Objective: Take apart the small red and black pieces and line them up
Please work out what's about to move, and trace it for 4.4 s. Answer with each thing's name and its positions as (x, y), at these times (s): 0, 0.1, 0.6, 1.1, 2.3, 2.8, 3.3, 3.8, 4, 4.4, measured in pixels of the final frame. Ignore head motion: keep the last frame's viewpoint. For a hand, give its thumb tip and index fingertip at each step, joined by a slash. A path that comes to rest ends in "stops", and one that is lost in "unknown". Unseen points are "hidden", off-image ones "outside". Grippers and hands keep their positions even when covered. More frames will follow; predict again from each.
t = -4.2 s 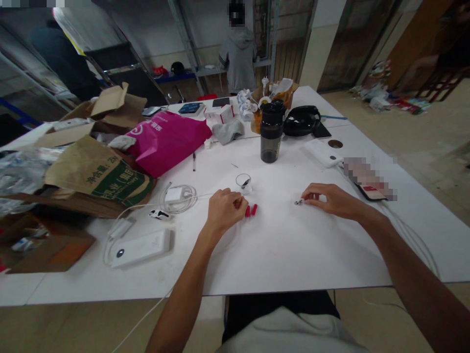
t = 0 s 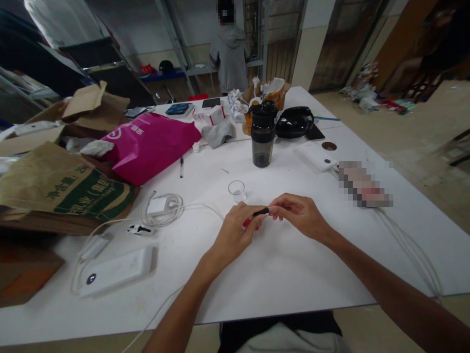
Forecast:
black cylindrical piece: (260, 213) (260, 211) (260, 217) (268, 216) hidden (262, 226) stops
red cylindrical piece: (247, 223) (247, 223) (247, 223) (247, 223) (257, 224) stops
small metal tip: (270, 211) (270, 209) (277, 208) (310, 193) (291, 213) (288, 213) hidden hidden hidden hidden
left hand: (265, 216)/(272, 212) (264, 214)/(270, 211) (258, 203)/(263, 227) (268, 217)/(268, 213) (260, 220)/(265, 215) (260, 217)/(262, 213) (255, 216)/(257, 208) (246, 243)/(249, 211) (241, 242)/(244, 209) (240, 233)/(242, 212)
right hand: (271, 210)/(269, 210) (271, 211)/(270, 211) (278, 212)/(281, 206) (310, 195)/(308, 191) (297, 218)/(294, 211) (291, 217)/(292, 214) (291, 219)/(289, 212) (290, 218)/(288, 212) (292, 219)/(289, 212) (289, 219)/(285, 211)

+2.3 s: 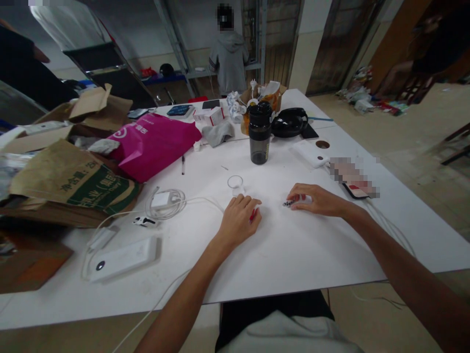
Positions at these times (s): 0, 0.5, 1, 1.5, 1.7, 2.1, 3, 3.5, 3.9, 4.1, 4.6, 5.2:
black cylindrical piece: (230, 211) (230, 211) (230, 211) (230, 211) (230, 211) (231, 212) (238, 213) stops
left hand: (257, 211)/(261, 206) (256, 208)/(259, 204) (251, 206)/(254, 199) (244, 232)/(246, 203) (239, 231)/(242, 202) (238, 223)/(240, 204) (250, 225)/(251, 208) (251, 226)/(252, 208) (251, 226)/(252, 209) (251, 224)/(252, 209) (247, 230)/(248, 205) (248, 228)/(250, 208)
right hand: (290, 208)/(288, 203) (285, 207)/(287, 205) (285, 210)/(283, 204) (284, 209)/(283, 204) (286, 209)/(283, 204) (283, 210)/(279, 203) (282, 207)/(279, 204) (284, 207)/(282, 203) (287, 207)/(284, 200) (288, 205)/(286, 201) (279, 214)/(276, 197) (256, 228)/(248, 214)

